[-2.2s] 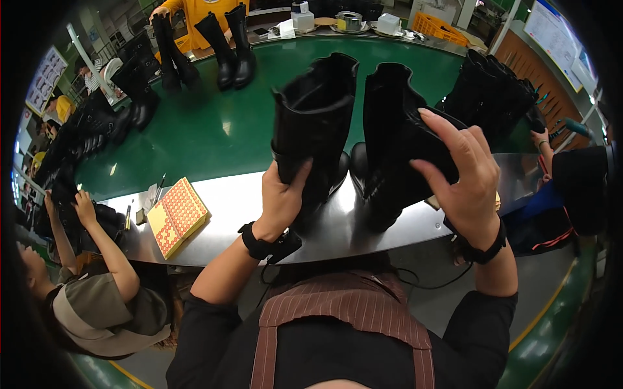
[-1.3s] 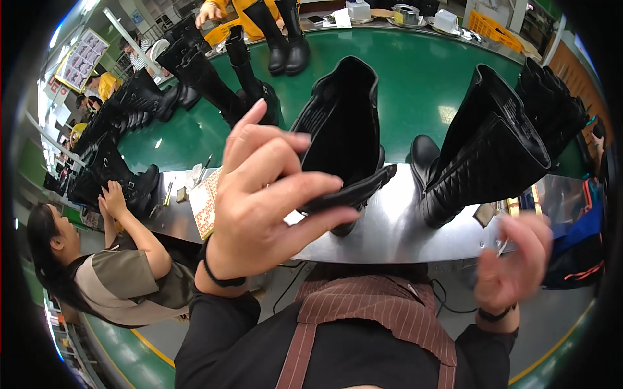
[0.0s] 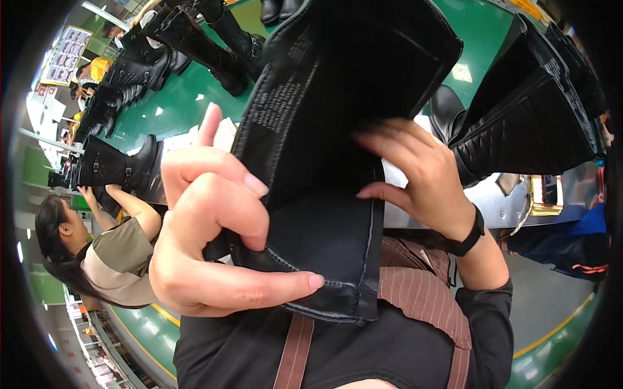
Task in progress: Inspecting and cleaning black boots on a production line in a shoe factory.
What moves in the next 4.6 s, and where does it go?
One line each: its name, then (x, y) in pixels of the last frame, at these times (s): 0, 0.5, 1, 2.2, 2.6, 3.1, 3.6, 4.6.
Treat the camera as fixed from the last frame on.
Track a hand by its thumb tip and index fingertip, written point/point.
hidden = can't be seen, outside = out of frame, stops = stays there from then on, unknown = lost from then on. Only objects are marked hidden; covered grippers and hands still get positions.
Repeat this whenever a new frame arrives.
tall black quilted boot: (326, 156) (339, 107) (310, 106) (337, 100) (338, 95) (339, 94) stops
tall black quilted boot: (511, 117) (511, 117) (511, 117) (511, 117) (511, 117) (511, 117) (525, 127) (526, 130)
left hand: (278, 290)/(306, 294) (261, 106)/(209, 51) (361, 192)/(355, 173) (325, 119)/(155, 93) (359, 181)/(345, 135) (362, 177)/(350, 144) (473, 119)/(451, 51) (463, 160)/(457, 141)
right hand: (374, 191)/(370, 142) (417, 154)/(422, 151) (374, 178)/(376, 182) (370, 157)/(364, 176) (375, 147)/(369, 173) (485, 178)/(497, 143) (562, 210)/(566, 200) unknown

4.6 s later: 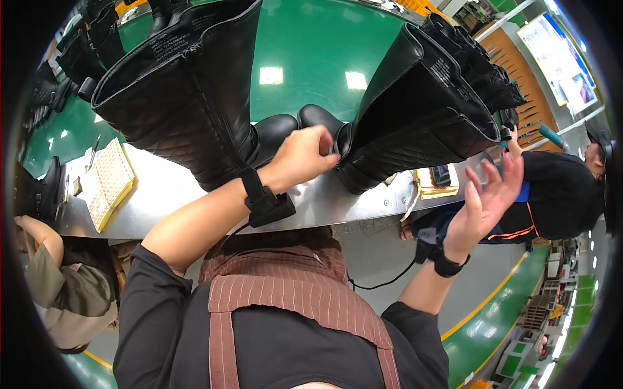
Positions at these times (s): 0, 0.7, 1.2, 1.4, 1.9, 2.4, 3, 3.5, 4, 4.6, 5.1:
tall black quilted boot: (200, 107) (200, 107) (200, 107) (200, 107) (200, 107) (200, 107) (200, 107) (174, 114) (158, 121) (143, 153) (158, 152)
tall black quilted boot: (404, 122) (405, 117) (416, 118) (423, 122) (414, 114) (415, 114) (391, 117) (391, 141) (358, 134) (384, 151) (251, 167)
left hand: (333, 157)/(328, 140) (345, 166)/(335, 179) (404, 108)/(398, 54) (390, 98)/(430, 59) (380, 138)/(367, 132) (402, 108)/(400, 130) (204, 222)/(188, 203) (227, 170)/(228, 145) (201, 145)/(230, 134) (239, 162)/(247, 145) (237, 168)/(237, 135)
right hand: (469, 184)/(515, 160) (349, 182)/(358, 166) (347, 181)/(359, 165) (347, 183)/(359, 165) (346, 181)/(358, 163) (346, 181)/(356, 164) (340, 183)/(349, 156) (332, 172)/(332, 155) (325, 169)/(302, 145) (293, 168)/(294, 144) (325, 114)/(314, 101)

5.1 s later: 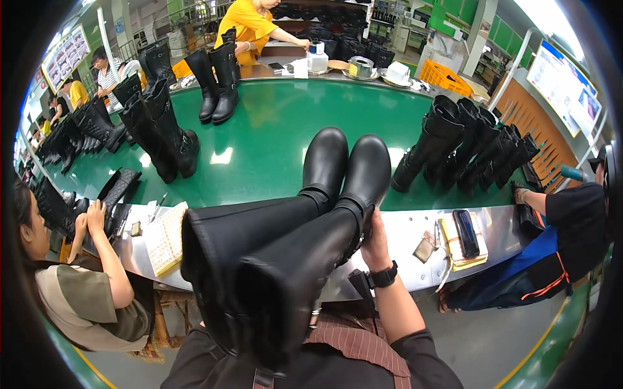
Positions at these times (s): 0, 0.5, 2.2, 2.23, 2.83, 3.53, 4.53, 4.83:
tall black quilted boot: (248, 229) (390, 278) (303, 151) (302, 153) (301, 155) (339, 144) (391, 168) (405, 144)
tall black quilted boot: (311, 248) (380, 197) (381, 149) (381, 150) (377, 153) (404, 172) (404, 214) (441, 195)
left hand: (303, 248)/(304, 221) (311, 210)/(331, 204) (268, 211)/(290, 197) (267, 211)/(289, 198) (267, 212)/(290, 200) (286, 215)/(314, 204) (313, 235)/(308, 175) (373, 237)/(397, 191)
right hand: (374, 207)/(364, 195) (389, 230)/(360, 222) (400, 226)/(380, 214) (400, 226)/(380, 214) (399, 224)/(380, 216) (354, 263)/(375, 196) (362, 262)/(353, 222) (357, 261)/(351, 221)

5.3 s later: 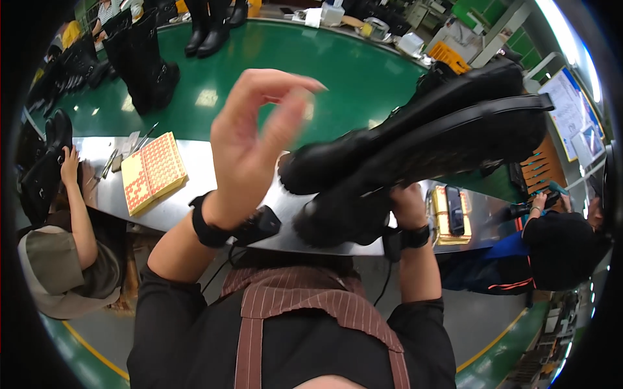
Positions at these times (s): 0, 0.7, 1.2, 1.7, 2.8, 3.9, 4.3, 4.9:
tall black quilted boot: (389, 131) (377, 102) (374, 137) (358, 117) (303, 16) (294, 28) stops
tall black quilted boot: (414, 160) (417, 133) (328, 119) (331, 111) (288, 11) (276, 31) stops
tall black quilted boot: hidden hidden hidden hidden hidden (452, 104) (440, 104) (419, 98)
left hand: (313, 120)/(317, 96) (301, 157)/(300, 117) (318, 207)/(329, 170) (335, 202)/(313, 162) (309, 43)/(292, 32) (424, 105)/(450, 80) (436, 65)/(453, 53) (418, 69)/(406, 54)
right hand: (383, 189)/(380, 160) (411, 156)/(397, 145) (345, 194)/(369, 171) (327, 229)/(345, 187) (370, 238)/(375, 227) (363, 228)/(365, 228) stops

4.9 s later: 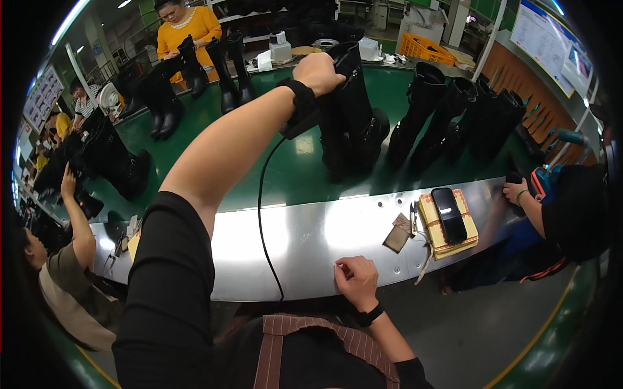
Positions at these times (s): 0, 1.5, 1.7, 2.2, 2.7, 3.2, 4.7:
tall black quilted boot: (334, 126) (160, 227) (169, 227) (197, 247) (192, 259) (186, 249) (204, 226)
tall black quilted boot: (362, 109) (369, 184) (374, 193) (349, 199) stops
left hand: (345, 80)/(329, 70) (165, 212)/(123, 185) (176, 250)/(149, 217) (171, 327)/(180, 328) (154, 345)/(164, 352) (166, 327)/(170, 327) (169, 298)/(166, 289)
right hand: (341, 267)/(341, 265) (373, 219)/(371, 204) (384, 231)/(401, 209) (231, 234)/(240, 200) (236, 208)/(235, 203) (239, 213)/(258, 187) (424, 223)/(431, 217)

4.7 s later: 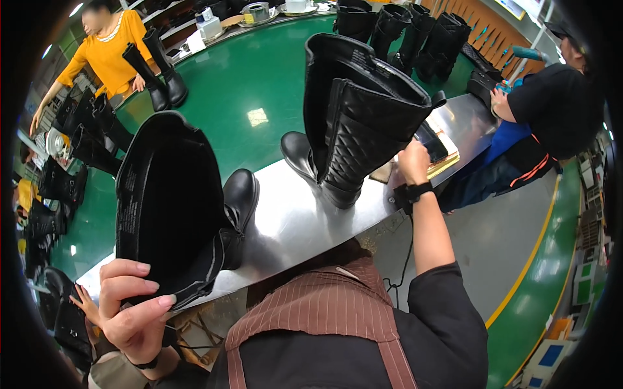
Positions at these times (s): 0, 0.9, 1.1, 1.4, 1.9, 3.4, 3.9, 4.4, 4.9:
tall black quilted boot: (185, 209) (186, 219) (197, 216) (206, 213) (213, 211) (162, 219) (152, 214) (172, 203) (173, 210)
metal thread snips: hidden (262, 214) (259, 210) (251, 202) (287, 190) hidden hidden hidden hidden
left hand: (178, 311)/(170, 302) (263, 294)/(265, 288) (277, 289)/(275, 286) (285, 292)/(286, 285) (290, 290)/(290, 281) (184, 324)/(177, 296) (194, 302)/(50, 277) (187, 256)/(172, 235) (236, 260)/(224, 239)
right hand: (402, 149)/(406, 142) (265, 223)/(253, 184) (268, 220)/(249, 186) (265, 212)/(249, 181) (294, 205)/(288, 174) (403, 142)/(411, 135) (386, 192)/(387, 184) (243, 238)/(251, 239) (227, 232)/(235, 248)

